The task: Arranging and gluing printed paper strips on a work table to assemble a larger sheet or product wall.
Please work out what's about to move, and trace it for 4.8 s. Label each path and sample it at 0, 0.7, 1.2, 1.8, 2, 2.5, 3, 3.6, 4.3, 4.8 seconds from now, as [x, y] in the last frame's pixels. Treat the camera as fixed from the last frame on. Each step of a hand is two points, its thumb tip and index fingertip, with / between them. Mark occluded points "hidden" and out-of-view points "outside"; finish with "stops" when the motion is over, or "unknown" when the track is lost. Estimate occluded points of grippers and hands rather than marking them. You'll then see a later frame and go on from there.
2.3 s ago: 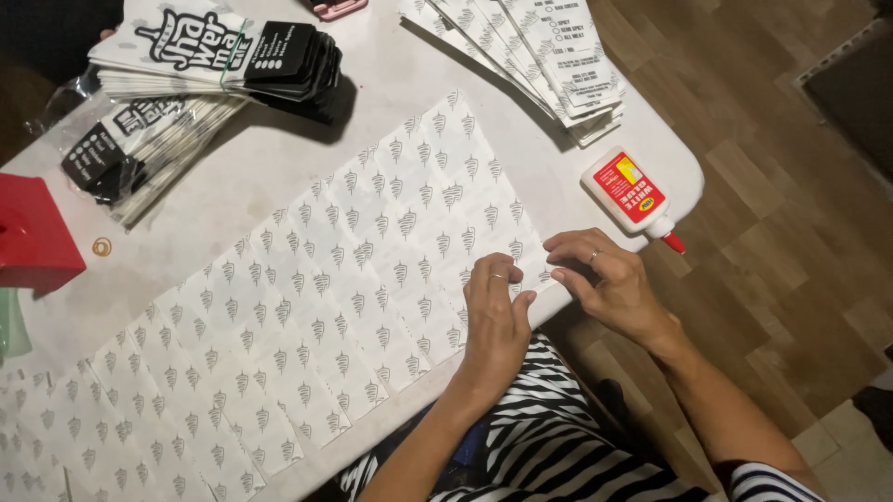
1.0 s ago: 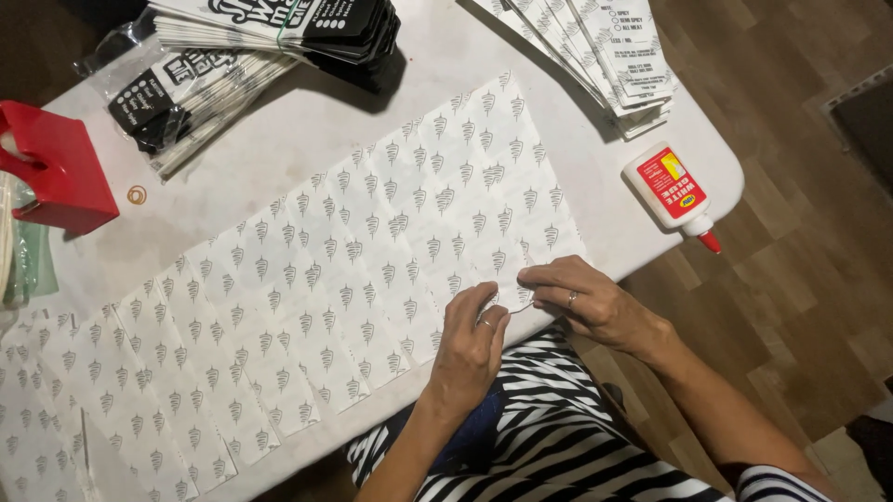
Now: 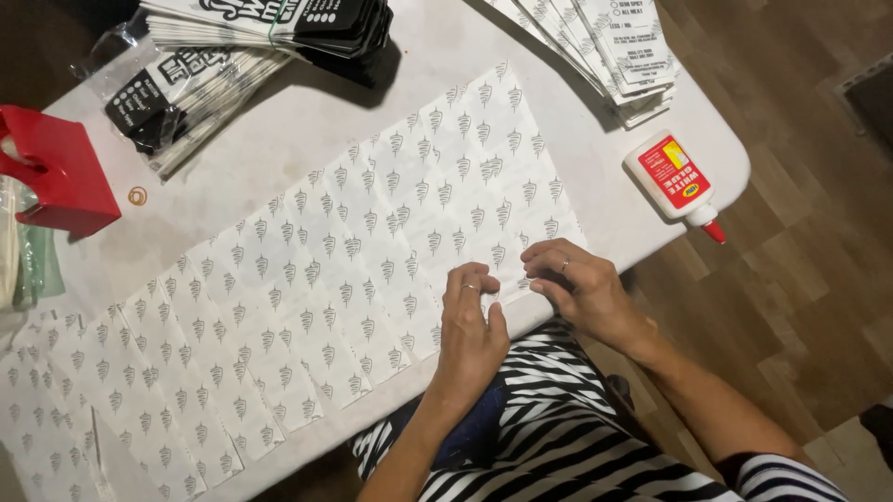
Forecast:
left hand: [499, 302]/[498, 295] [505, 300]/[497, 288] [500, 301]/[501, 288] [507, 304]/[503, 284] [501, 304]/[508, 286] [569, 274]/[552, 267] [496, 295]/[496, 278] [469, 339]/[461, 325] [467, 336]/[460, 327] [463, 335]/[457, 332]
right hand: [528, 283]/[529, 275] [569, 255]/[566, 248] [525, 280]/[524, 265] [525, 281]/[522, 264] [560, 264]/[552, 252] [576, 257]/[577, 239] [558, 266]/[554, 260] [483, 325]/[479, 320] [484, 331]/[484, 326] [485, 327]/[485, 326]

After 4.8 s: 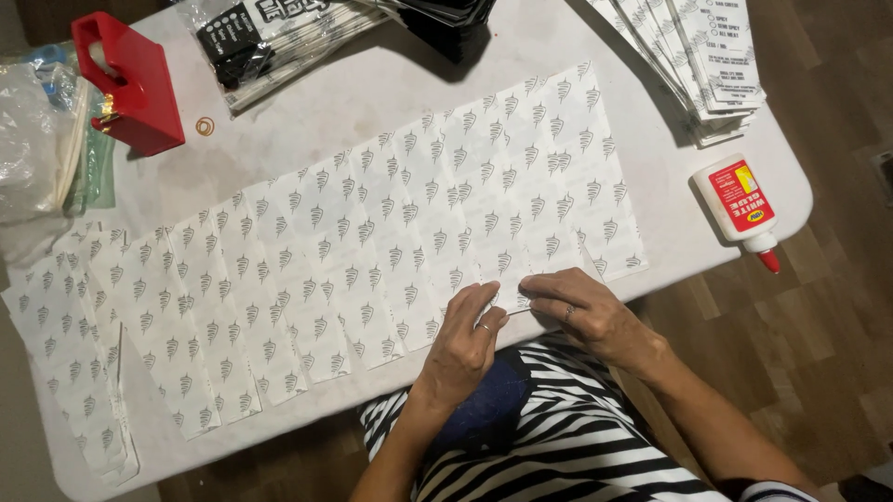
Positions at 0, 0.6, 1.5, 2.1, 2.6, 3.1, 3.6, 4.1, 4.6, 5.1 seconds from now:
left hand: [504, 315]/[498, 311] [501, 305]/[496, 313] [514, 300]/[496, 299] [491, 328]/[481, 312] [456, 334]/[451, 323] [455, 333]/[449, 331] [450, 322]/[448, 330] [446, 327]/[443, 322] [450, 322]/[443, 312] [423, 337]/[421, 326]
right hand: [532, 309]/[531, 308] [524, 296]/[531, 303] [525, 295]/[525, 290] [526, 294]/[519, 291] [477, 326]/[473, 323] [477, 323]/[478, 321] [473, 314]/[482, 315] [475, 312]/[484, 312] [474, 313]/[480, 314] [472, 313]/[471, 311]

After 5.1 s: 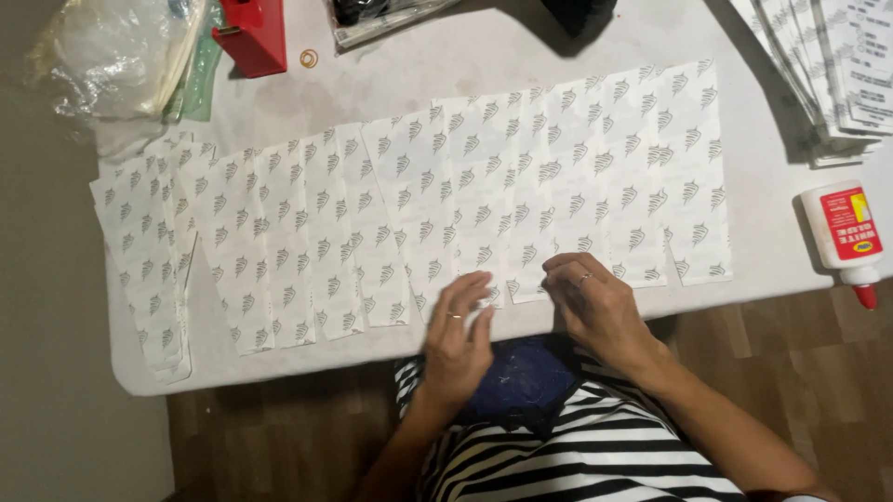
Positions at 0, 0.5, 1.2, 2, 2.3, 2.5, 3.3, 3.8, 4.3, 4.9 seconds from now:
left hand: [492, 305]/[494, 293] [466, 311]/[463, 291] [466, 309]/[463, 302] [468, 303]/[463, 308] [468, 305]/[461, 305] [465, 304]/[458, 295] [462, 303]/[461, 296] [437, 322]/[440, 311] [414, 320]/[412, 308] [415, 316]/[413, 313]
right hand: [543, 291]/[545, 289] [491, 303]/[489, 299] [488, 309]/[490, 303] [491, 301]/[500, 304] [492, 299]/[506, 302] [481, 298]/[495, 295] [486, 301]/[492, 293] [487, 303]/[476, 297] [433, 314]/[426, 306] [437, 322]/[435, 309]

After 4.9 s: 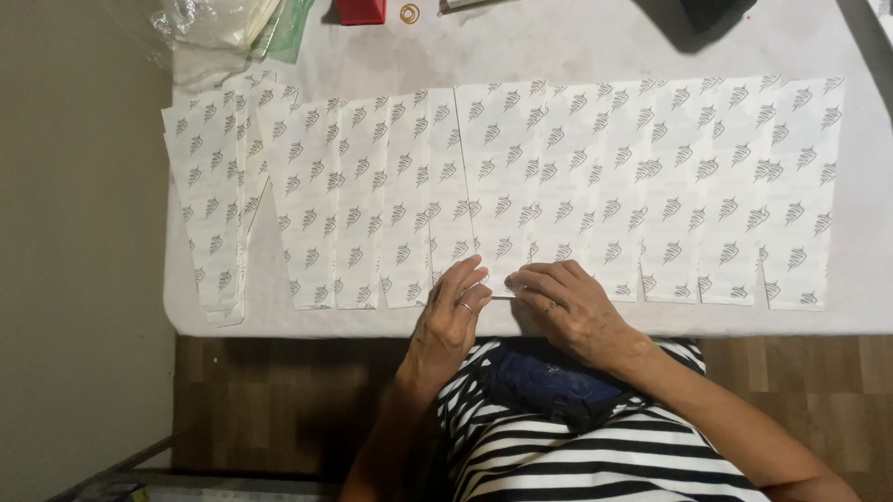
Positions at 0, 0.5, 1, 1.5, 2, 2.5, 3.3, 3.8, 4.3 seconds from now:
left hand: [489, 297]/[486, 294] [491, 292]/[485, 296] [492, 291]/[480, 291] [505, 288]/[489, 285] [491, 289]/[488, 283] [440, 304]/[435, 293] [439, 295]/[436, 296] [439, 291]/[424, 294] [436, 289]/[429, 286]
right hand: [524, 306]/[518, 293] [522, 291]/[523, 294] [505, 289]/[516, 285] [514, 292]/[518, 289] [511, 287]/[518, 286] [461, 306]/[459, 292] [463, 293]/[466, 297] [463, 293]/[473, 291] [465, 291]/[470, 285]

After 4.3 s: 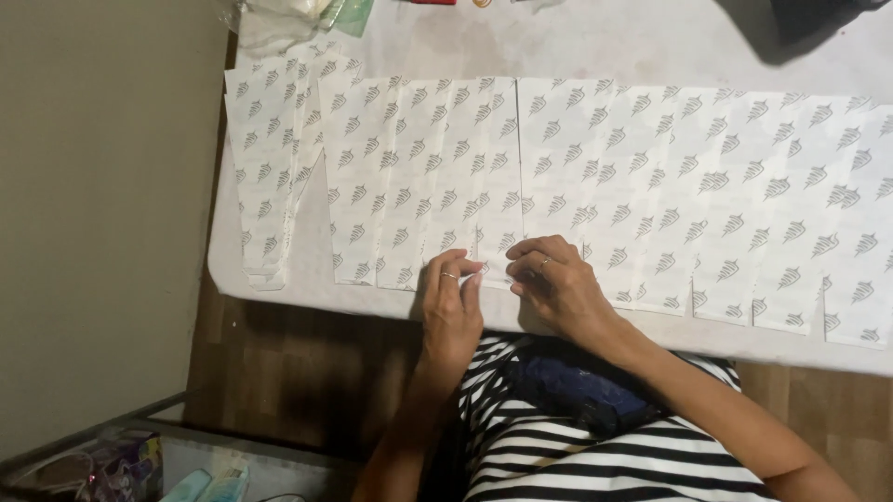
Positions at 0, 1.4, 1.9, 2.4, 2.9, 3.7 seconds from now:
white printed paper sleeve: [459, 184] [447, 186] [447, 185] [444, 186] stops
left hand: [482, 277]/[476, 273] [428, 293]/[425, 287] [426, 282]/[422, 285] [431, 279]/[413, 271] [438, 276]/[417, 268] [387, 290]/[385, 284]
right hand: [509, 283]/[515, 278] [455, 292]/[456, 291] [454, 280]/[461, 284] [449, 282]/[459, 275] [453, 286]/[456, 278] [441, 285]/[434, 281]

